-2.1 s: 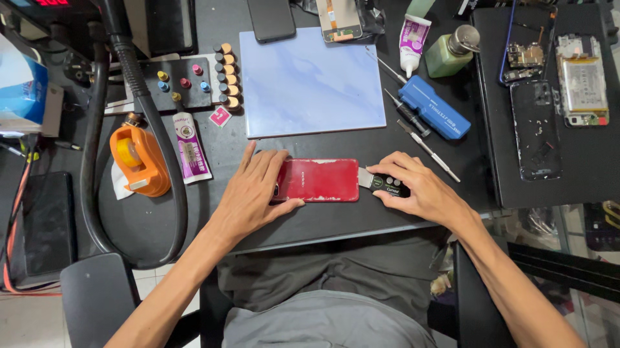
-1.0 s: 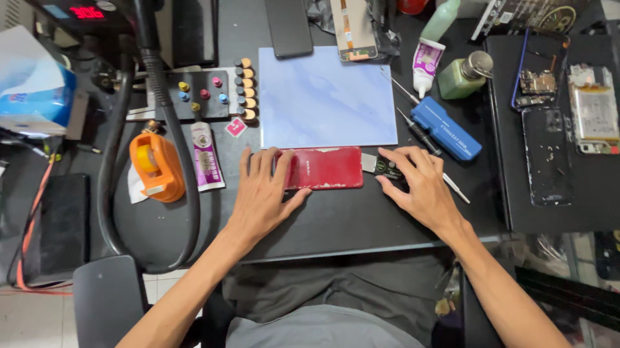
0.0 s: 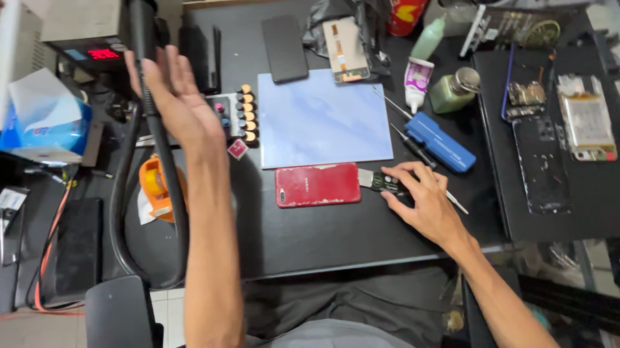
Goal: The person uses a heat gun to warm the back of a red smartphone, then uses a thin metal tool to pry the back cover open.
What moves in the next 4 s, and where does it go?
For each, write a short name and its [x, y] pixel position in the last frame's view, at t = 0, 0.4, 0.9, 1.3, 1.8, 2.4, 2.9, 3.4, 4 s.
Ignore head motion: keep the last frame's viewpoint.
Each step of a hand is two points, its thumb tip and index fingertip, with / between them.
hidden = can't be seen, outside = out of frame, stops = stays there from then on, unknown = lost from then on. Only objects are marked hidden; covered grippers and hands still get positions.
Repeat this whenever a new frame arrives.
thin metal pry tool with black handle: [382, 182] [391, 184] [393, 187] [386, 190] stops
black heat gun with hose: [143, 34] [138, 7] [207, 12] [170, 53] [210, 54] [354, 153] [367, 160] [364, 165] [356, 165]
left hand: [146, 70]/[130, 52] outside [125, 50]/[171, 14] [88, 63]/[129, 28] [180, 38]/[170, 32] [363, 144]/[366, 130] [383, 177]/[382, 167] [378, 173]/[381, 160] [369, 166]/[373, 156]
right hand: [385, 199]/[384, 172] [388, 201]/[389, 171] [367, 225]/[370, 183] [333, 239]/[348, 180] [336, 235]/[346, 178] [428, 175]/[421, 144] [425, 176]/[417, 142] stops

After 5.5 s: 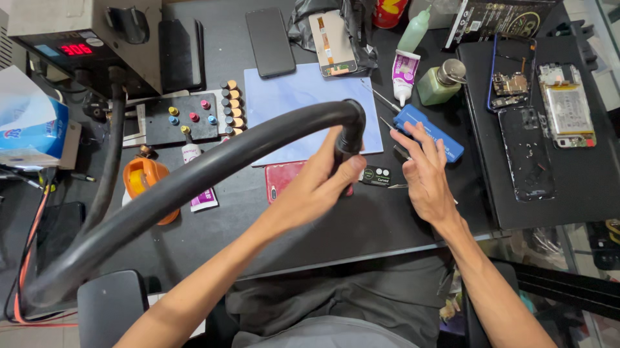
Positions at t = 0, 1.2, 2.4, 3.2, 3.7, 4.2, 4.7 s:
black heat gun with hose: [348, 145] [357, 153] [340, 158] [346, 144] [344, 142] [355, 149] [339, 141]
left hand: [361, 159]/[359, 151] [375, 168]/[373, 157] [341, 181]/[346, 167] [361, 160]/[365, 154] [356, 160]/[354, 138] [368, 171]/[371, 164] [353, 150]/[358, 139]

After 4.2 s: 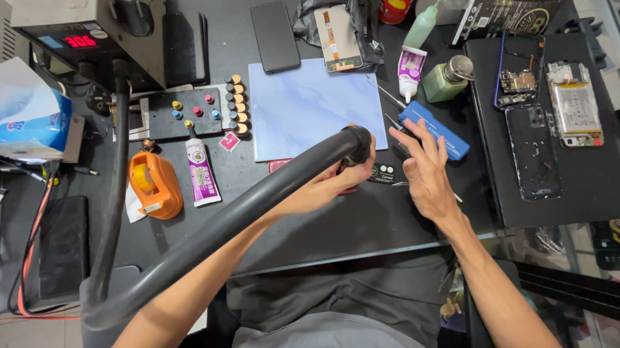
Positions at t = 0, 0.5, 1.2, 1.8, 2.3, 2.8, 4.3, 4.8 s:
black heat gun with hose: [356, 148] [340, 139] [341, 155] [349, 153] [338, 136] [349, 150] [341, 153] [358, 154]
left hand: [370, 171]/[372, 164] [355, 149]/[360, 137] [348, 176]/[352, 161] [357, 175]/[358, 172] [354, 157]/[354, 148] [359, 169]/[352, 152] [345, 176]/[345, 148] [373, 178]/[373, 168]

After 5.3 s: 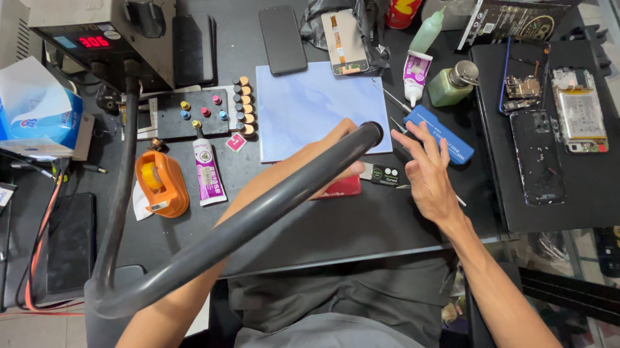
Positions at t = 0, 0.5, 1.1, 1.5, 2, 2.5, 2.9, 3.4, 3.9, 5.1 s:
red smartphone: [331, 189] [331, 189] [331, 189] [328, 177] stops
thin metal pry tool with black handle: [380, 174] [380, 174] [381, 176] [383, 174] [380, 175] [382, 178] [381, 192] [371, 206] [380, 208] [368, 217]
black heat gun with hose: [366, 138] [365, 160] [281, 142] [268, 163] [271, 163] [272, 165] [272, 164] [271, 165] stops
left hand: [359, 168]/[352, 155] [377, 184]/[381, 166] [314, 186]/[326, 164] [306, 201]/[308, 160] [321, 210]/[310, 159] [322, 209]/[312, 157] [321, 208]/[311, 156] [319, 206]/[310, 157] [317, 201]/[311, 155] [308, 197]/[309, 161]
right hand: [409, 163]/[395, 134] [399, 164]/[393, 135] [373, 189]/[377, 155] [374, 192]/[377, 163] [370, 189]/[370, 167] [371, 193]/[370, 171] [370, 206]/[372, 183] [360, 215]/[374, 195] [373, 222]/[385, 202] [362, 230]/[374, 212]

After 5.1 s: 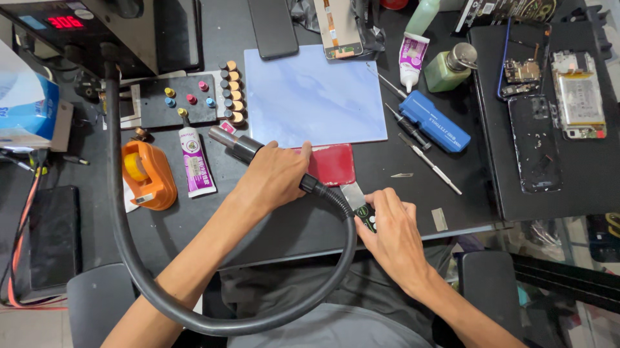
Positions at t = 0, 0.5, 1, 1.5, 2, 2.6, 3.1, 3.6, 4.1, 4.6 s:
thin metal pry tool with black handle: [361, 208] [358, 209] [357, 209] [356, 209] [353, 210] [347, 210] stops
black heat gun with hose: [256, 154] [254, 156] [255, 155] [254, 155] [249, 152] [276, 155] [293, 167] [255, 160] [308, 178] [297, 174]
left hand: [300, 187]/[300, 151] [299, 189]/[300, 153] [301, 187]/[301, 150] [300, 187]/[302, 147] [305, 196]/[297, 161] [321, 141]/[291, 173] [335, 158]/[296, 178] [297, 157]/[260, 177] [345, 172]/[307, 183] [336, 172]/[295, 182]
right hand: [356, 221]/[368, 202] [352, 224]/[362, 200] [351, 222]/[361, 199] [352, 221]/[359, 199] [336, 221]/[353, 202] [367, 186]/[380, 167] [370, 184]/[380, 168] [371, 186]/[381, 167] [368, 188]/[377, 169] [369, 191]/[379, 170]

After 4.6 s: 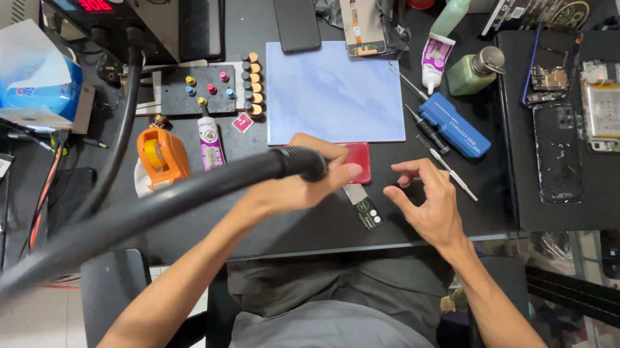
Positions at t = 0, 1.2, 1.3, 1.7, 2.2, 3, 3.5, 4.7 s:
red smartphone: [353, 159] [353, 159] [353, 159] [353, 159] [353, 159] [353, 159] [327, 163] [338, 169]
black heat gun with hose: [317, 168] [324, 145] [329, 151] [323, 166] [271, 169] [337, 192] [250, 150] [252, 152]
left hand: [356, 168]/[314, 176] [368, 143]/[331, 157] [374, 152]/[335, 165] [367, 175]/[317, 173] [312, 182]/[261, 176] [373, 202]/[329, 193] [275, 188]/[297, 169] [281, 178]/[301, 157]
right hand: [386, 190]/[397, 169] [379, 193]/[391, 170] [381, 194]/[391, 171] [380, 196]/[392, 170] [380, 196]/[392, 171] [369, 198]/[383, 184] [350, 215]/[368, 190] [357, 215]/[370, 197]

